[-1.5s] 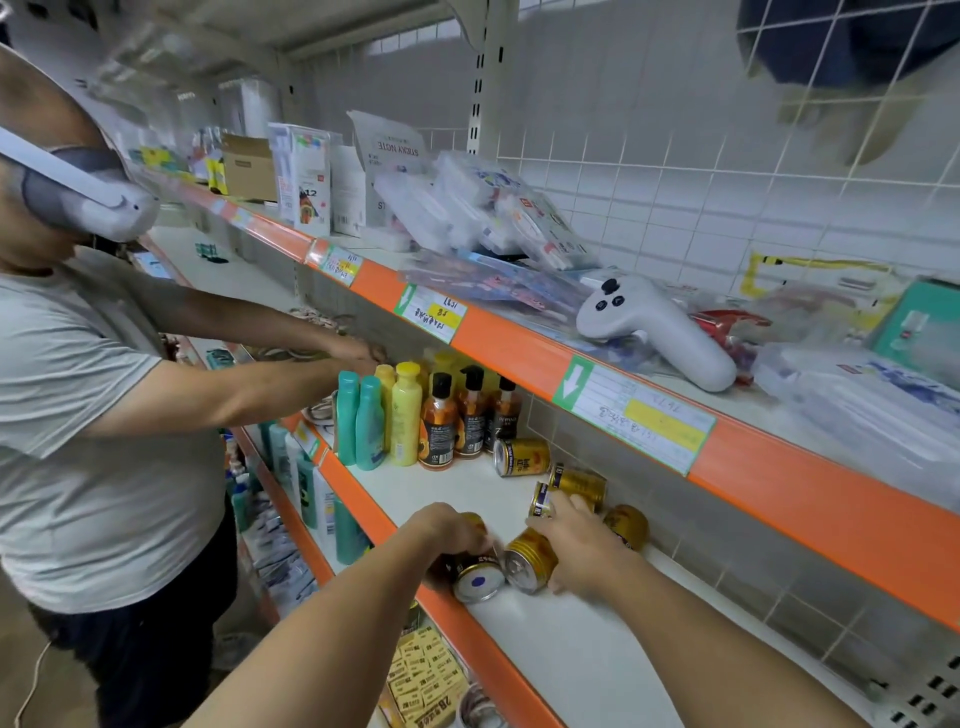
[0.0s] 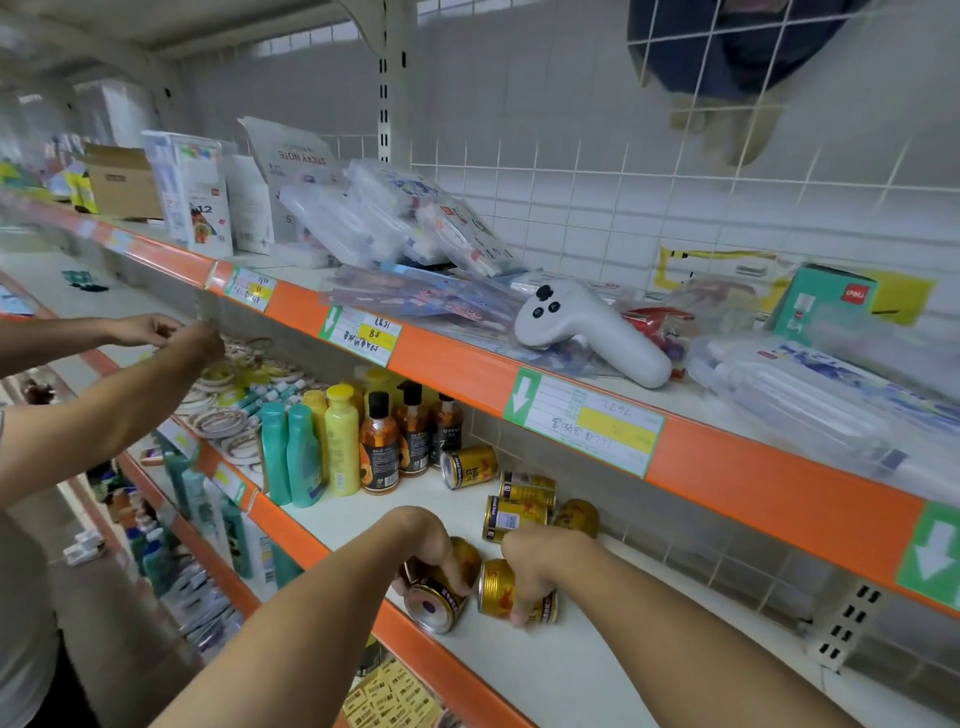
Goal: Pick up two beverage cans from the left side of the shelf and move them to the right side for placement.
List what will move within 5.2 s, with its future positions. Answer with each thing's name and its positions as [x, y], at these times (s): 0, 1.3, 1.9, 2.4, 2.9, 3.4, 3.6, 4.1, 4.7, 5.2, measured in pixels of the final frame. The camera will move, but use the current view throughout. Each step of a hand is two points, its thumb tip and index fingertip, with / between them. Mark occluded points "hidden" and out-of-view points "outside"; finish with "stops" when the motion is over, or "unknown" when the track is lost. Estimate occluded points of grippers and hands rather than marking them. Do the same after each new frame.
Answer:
gold beverage can: [441, 588] [502, 598] [708, 708] outside outside outside outside outside outside outside
gold beverage can: [516, 591] [572, 615] outside outside outside outside outside outside outside outside
left hand: [467, 589]/[432, 578] [502, 633]/[503, 581] outside/[681, 659] outside outside outside outside outside outside outside
right hand: [514, 625]/[527, 575] [554, 646]/[570, 603] outside/[799, 722] outside outside outside outside outside outside outside

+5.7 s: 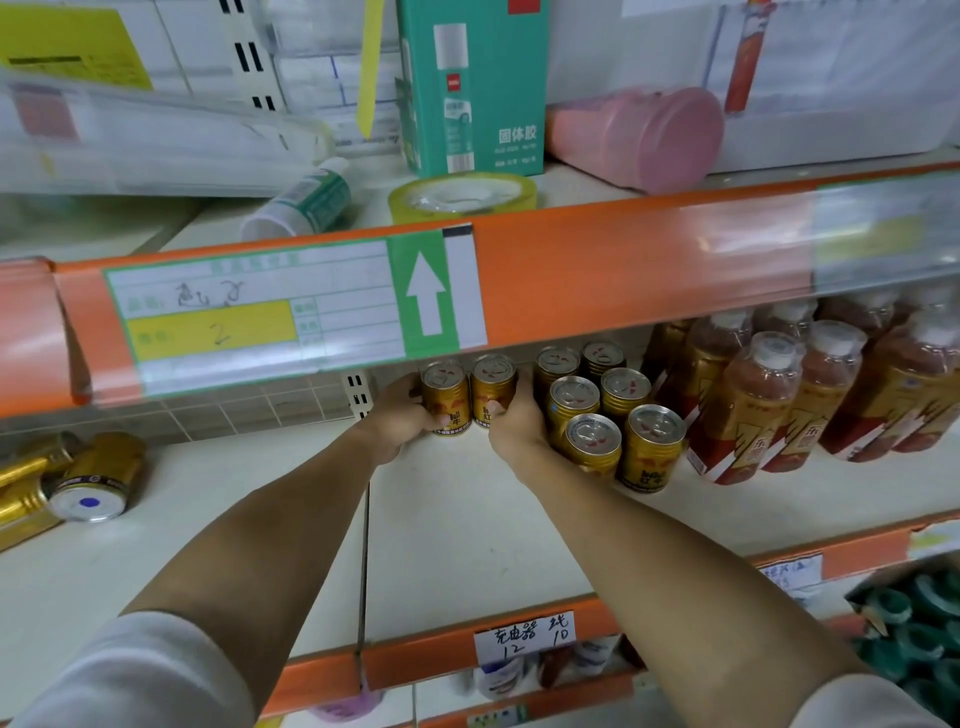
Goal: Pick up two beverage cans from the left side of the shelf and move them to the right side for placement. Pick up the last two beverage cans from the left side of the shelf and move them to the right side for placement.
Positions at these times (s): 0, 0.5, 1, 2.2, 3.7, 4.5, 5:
left hand: [448, 431]/[437, 386] [449, 430]/[435, 390] [456, 425]/[447, 390] [358, 495]/[317, 452] outside outside outside
right hand: [491, 403]/[511, 369] [495, 400]/[519, 363] [488, 405]/[507, 382] [432, 480]/[453, 412] [69, 577]/[120, 489] [26, 505]/[82, 454] [45, 487]/[98, 486]

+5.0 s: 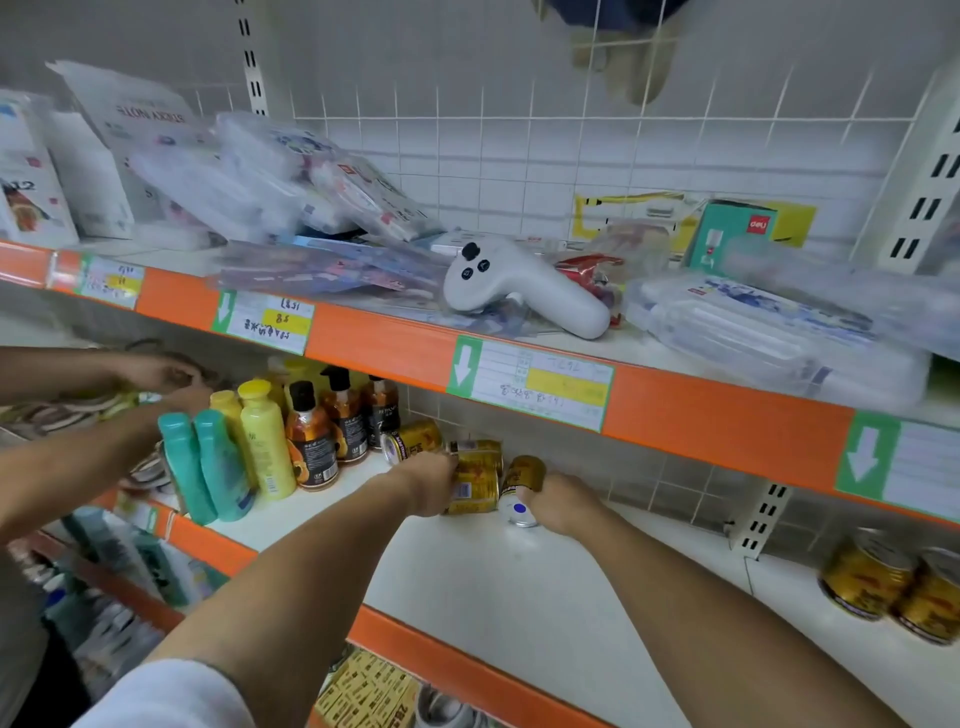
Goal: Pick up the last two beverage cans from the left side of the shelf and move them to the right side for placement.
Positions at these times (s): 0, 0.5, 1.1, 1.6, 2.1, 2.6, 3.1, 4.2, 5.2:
gold beverage can: [471, 489] [468, 496] [467, 505] [469, 515] [472, 519] [467, 511] [462, 504] [476, 493] [801, 602]
gold beverage can: [522, 491] [525, 490] [521, 491] [527, 494] [530, 500] [528, 501] [533, 497] [565, 499] [933, 636]
left hand: [450, 487]/[448, 474] [445, 478]/[446, 481] [450, 499]/[452, 478] [468, 509]/[447, 500] [469, 523]/[461, 502] unknown
right hand: [520, 488]/[535, 500] [518, 484]/[533, 494] [515, 485]/[527, 484] [537, 498]/[539, 502] [517, 496]/[526, 496] [513, 493]/[520, 488] [530, 507]/[531, 496] [551, 537]/[569, 493] [949, 707]/outside

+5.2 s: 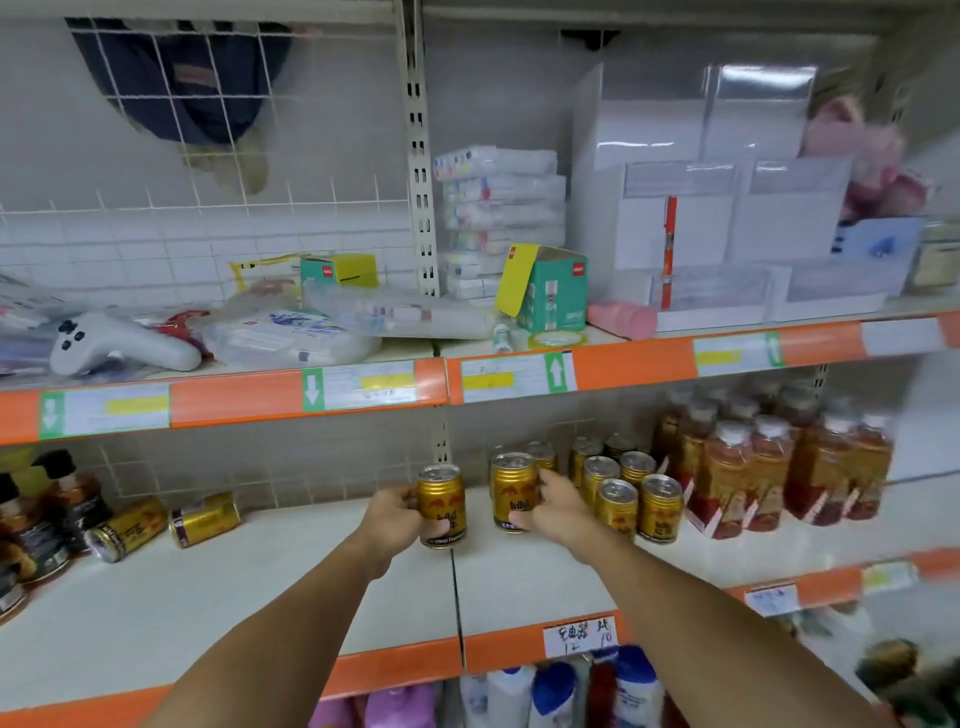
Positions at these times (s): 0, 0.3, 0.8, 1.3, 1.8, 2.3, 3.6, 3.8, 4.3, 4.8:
gold beverage can: [441, 504] [486, 504] [505, 497] [502, 496] [504, 497] [507, 496] [511, 497] [513, 497] [525, 488] [525, 488]
gold beverage can: [514, 491] [553, 496] [558, 504] [552, 500] [546, 498] [547, 494] [549, 491] [550, 490] [566, 482] [566, 482]
left hand: [447, 535]/[441, 500] [496, 532]/[485, 494] [517, 520]/[507, 487] [510, 515]/[500, 484] [510, 515]/[502, 485] [514, 518]/[502, 487] [531, 519]/[515, 492] [532, 516]/[514, 496] [508, 517]/[475, 490] [333, 543]/[287, 506]
right hand: [505, 523]/[524, 476] [548, 524]/[562, 480] [556, 528]/[569, 488] [543, 516]/[556, 491] [537, 514]/[547, 488] [539, 511]/[550, 487] [539, 506]/[562, 486] [542, 503]/[569, 481] [543, 504]/[557, 471] [452, 510]/[472, 473]

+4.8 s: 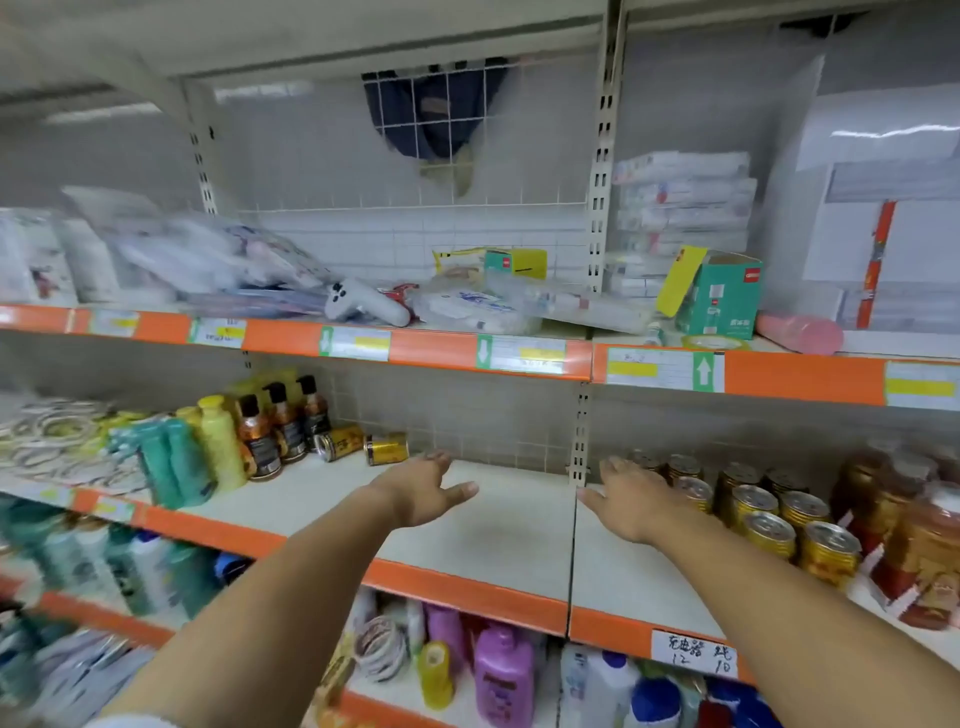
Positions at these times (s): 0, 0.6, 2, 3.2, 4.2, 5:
left hand: [475, 483]/[445, 448] [335, 469]/[308, 442] [330, 432]/[327, 415] [343, 441]/[335, 431] unknown
right hand: [578, 487]/[603, 462] [446, 447]/[474, 420] [384, 411]/[387, 409] [371, 425]/[370, 440] [361, 433]/[365, 440] unknown

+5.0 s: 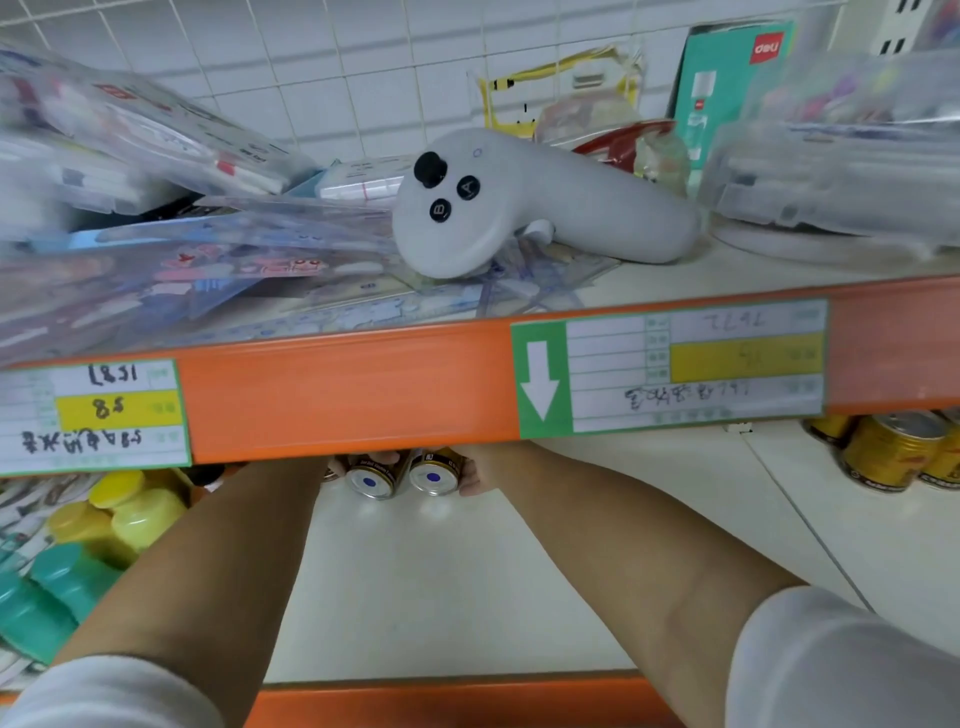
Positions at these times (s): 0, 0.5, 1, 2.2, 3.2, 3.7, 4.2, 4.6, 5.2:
gold beverage can: hidden hidden [370, 467] [393, 458] [769, 536] outside outside outside outside
gold beverage can: hidden hidden [429, 462] [467, 446] [890, 525] outside outside outside outside

